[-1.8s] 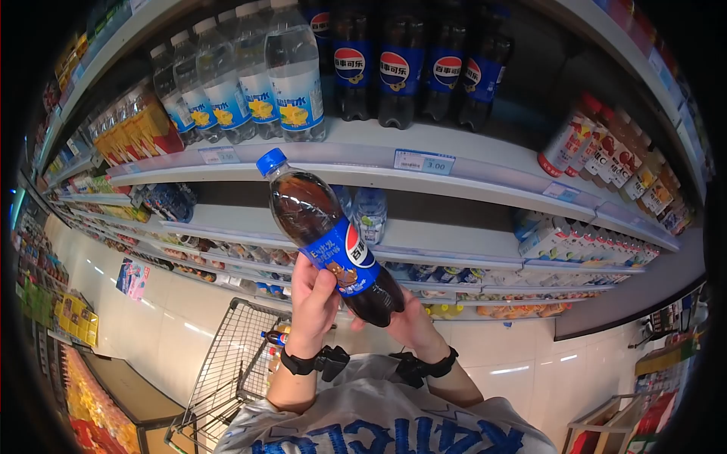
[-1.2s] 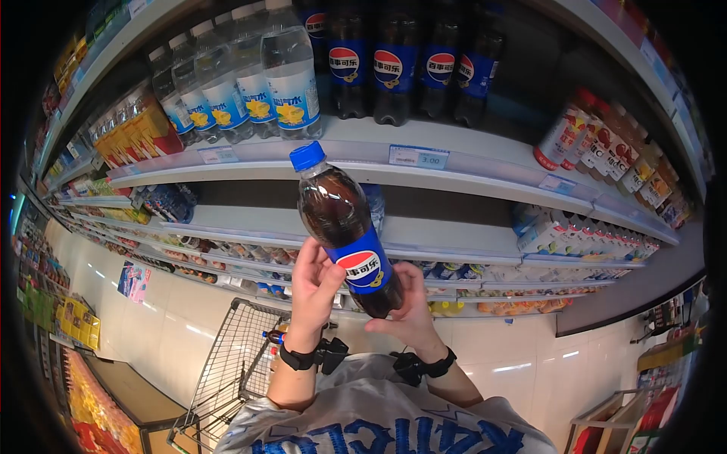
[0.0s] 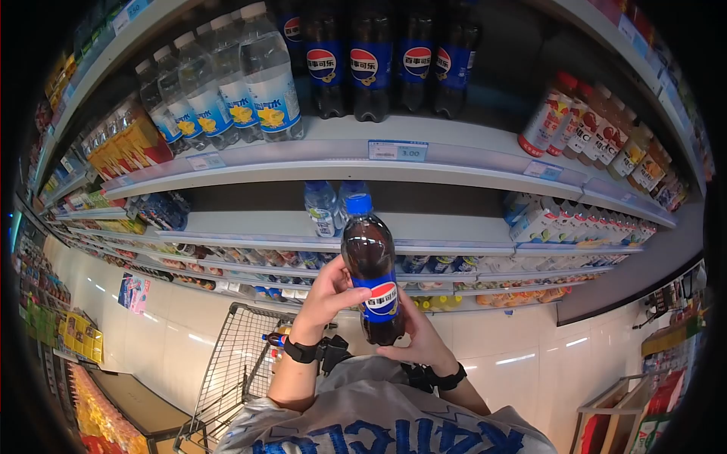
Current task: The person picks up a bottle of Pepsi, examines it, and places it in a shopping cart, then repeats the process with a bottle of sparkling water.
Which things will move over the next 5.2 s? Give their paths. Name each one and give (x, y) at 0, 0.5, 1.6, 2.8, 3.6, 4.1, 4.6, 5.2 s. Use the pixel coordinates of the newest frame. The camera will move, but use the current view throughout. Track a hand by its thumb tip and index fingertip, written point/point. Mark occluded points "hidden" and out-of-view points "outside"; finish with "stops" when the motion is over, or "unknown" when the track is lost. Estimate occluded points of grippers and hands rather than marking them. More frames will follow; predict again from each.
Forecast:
Pepsi bottle: (373, 272) (382, 278) (291, 327) (184, 337) (249, 331) (253, 328) (254, 328) (238, 334)
left hand: (369, 296)/(374, 258) (351, 259)/(376, 258) (273, 318)/(292, 309) (211, 343)/(205, 335) (269, 338)/(274, 337) (274, 334)/(279, 331) (274, 334)/(278, 333) (253, 351)/(254, 350)
right hand: (380, 351)/(395, 282) (410, 354)/(420, 279) (348, 336)/(334, 310) (214, 352)/(214, 333) (277, 341)/(279, 328) (280, 332)/(280, 325) (282, 334)/(283, 325) (270, 343)/(275, 342)

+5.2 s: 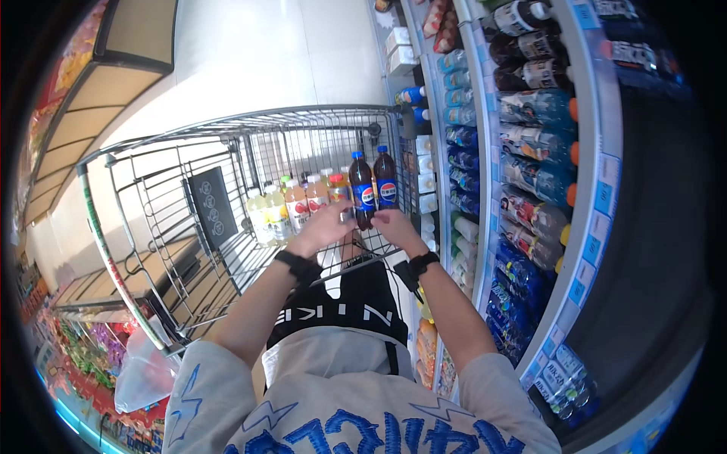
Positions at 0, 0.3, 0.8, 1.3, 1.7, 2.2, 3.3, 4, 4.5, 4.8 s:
metal shopping cart: (264, 210) (263, 209) (258, 213) (258, 200) (250, 193) (248, 181) (272, 180) (373, 259) stops
left hand: (354, 222)/(351, 207) (271, 291)/(263, 269) (250, 312)/(245, 306) (253, 303)/(246, 302) (256, 294)/(249, 290) (254, 277)/(245, 271) (274, 278)/(252, 262) outside unknown
right hand: (373, 220)/(375, 217) (358, 267)/(365, 262) (350, 291)/(363, 265) (362, 282)/(368, 251) (357, 283)/(361, 258) (405, 360)/(409, 357) (404, 365)/(410, 358) outside unknown

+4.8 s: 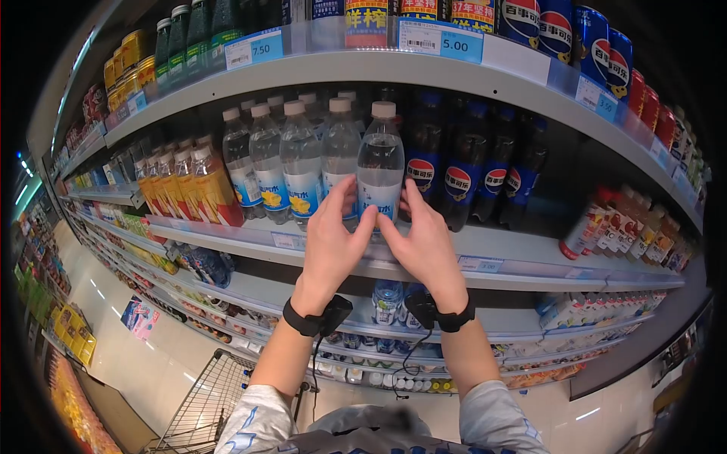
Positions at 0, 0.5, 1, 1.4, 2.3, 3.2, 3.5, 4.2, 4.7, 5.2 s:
clear sparkling water bottle with lemon label: (381, 170) (382, 173) (377, 181) (340, 205) (358, 306) (351, 306) (344, 306) (339, 306) (329, 319) (341, 314)
left hand: (372, 209)/(353, 179) (369, 210)/(354, 181) (383, 226)/(348, 184) (368, 235)/(346, 195) (347, 329)/(338, 278) (314, 311)/(325, 277) (304, 308)/(318, 278) (293, 304)/(311, 275) (282, 310)/(302, 279) (290, 309)/(306, 281)
right hand: (384, 217)/(412, 179) (369, 219)/(404, 182) (366, 224)/(399, 191) (365, 232)/(383, 196) (432, 326)/(402, 309) (416, 333)/(397, 307) (407, 331)/(396, 301) (394, 336)/(394, 301) (419, 333)/(372, 321) (398, 345)/(395, 312)

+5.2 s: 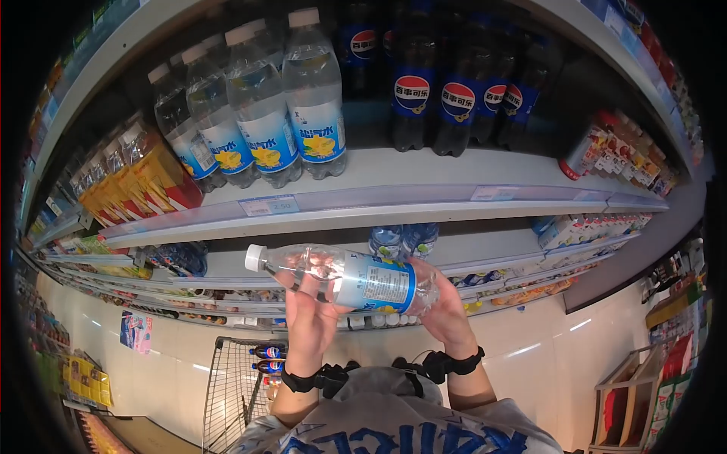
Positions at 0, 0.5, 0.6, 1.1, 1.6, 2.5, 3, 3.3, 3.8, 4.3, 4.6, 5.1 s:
clear sparkling water bottle with lemon label: (350, 280) (366, 279) (363, 274) (350, 296) (355, 276) (348, 291) (370, 309) (391, 318) (384, 324) (400, 317) (405, 313) (409, 315)
left hand: (292, 296)/(299, 252) (312, 299)/(320, 254) (305, 288)/(322, 252) (291, 310)/(309, 268) (290, 298)/(311, 263) (298, 298)/(317, 258) (380, 329)/(365, 276) (409, 343)/(392, 281) (349, 289)/(373, 273) (357, 281)/(397, 286) (364, 281)/(403, 289) (371, 291)/(384, 282)
right hand: (431, 303)/(413, 262) (456, 279)/(410, 271) (445, 292)/(416, 269) (437, 294)/(395, 285) (421, 321)/(399, 282) (389, 353)/(379, 307) (378, 354)/(373, 303) (383, 358)/(376, 309) (418, 384)/(412, 307) (439, 371)/(427, 295) (450, 367)/(431, 291) (454, 328)/(431, 302)

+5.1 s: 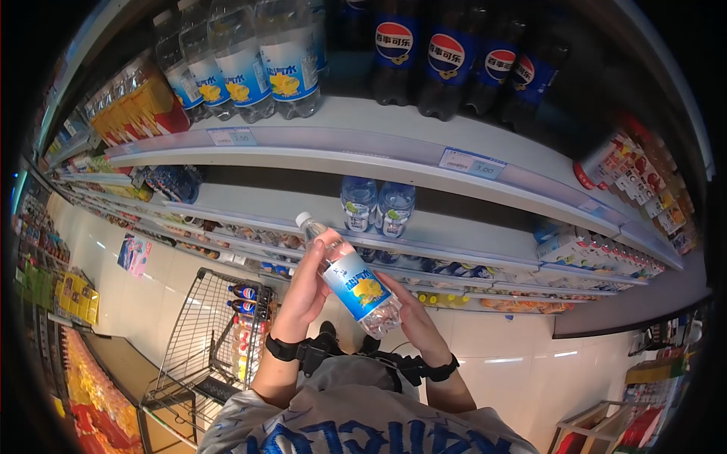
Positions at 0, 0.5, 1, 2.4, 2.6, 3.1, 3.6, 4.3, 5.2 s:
clear sparkling water bottle with lemon label: (352, 278) (300, 315) (201, 363) (212, 303) (217, 301) (232, 302) (234, 300) (235, 300) (241, 301)
left hand: (317, 242)/(338, 237) (285, 309)/(283, 291) (180, 361)/(179, 346) (209, 308)/(217, 314) (215, 307)/(223, 311) (232, 309)/(238, 310) (234, 307)/(240, 308) (237, 308)/(243, 308) (205, 345)/(209, 340)
right hand: (394, 307)/(383, 272) (327, 346)/(318, 330) (222, 383)/(223, 372) (216, 314)/(223, 308) (219, 313)/(227, 305) (239, 313)/(245, 300) (241, 312)/(247, 297) (239, 313)/(244, 295) (231, 323)/(242, 312)

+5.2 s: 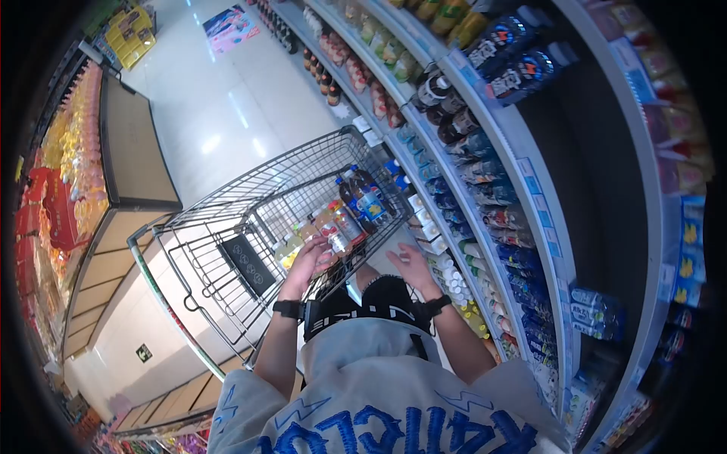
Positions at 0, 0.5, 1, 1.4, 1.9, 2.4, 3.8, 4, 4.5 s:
clear sparkling water bottle with lemon label: hidden (699, 293) (699, 293) (699, 293) (699, 293) (699, 294) (621, 337) (616, 350) (623, 343)
left hand: (323, 248)/(328, 240) (402, 279)/(407, 269) (558, 333)/(562, 316) (656, 380)/(668, 353) (686, 339)/(694, 321) (688, 335)/(696, 312) (629, 378)/(641, 326) (617, 394)/(635, 333) (626, 367)/(632, 332)
right hand: (389, 255)/(401, 245) (454, 298)/(458, 285) (570, 342)/(575, 330) (639, 372)/(648, 365) (685, 332)/(692, 324) (686, 310)/(692, 309) (603, 374)/(602, 348) (604, 388)/(605, 355) (597, 390)/(615, 363)

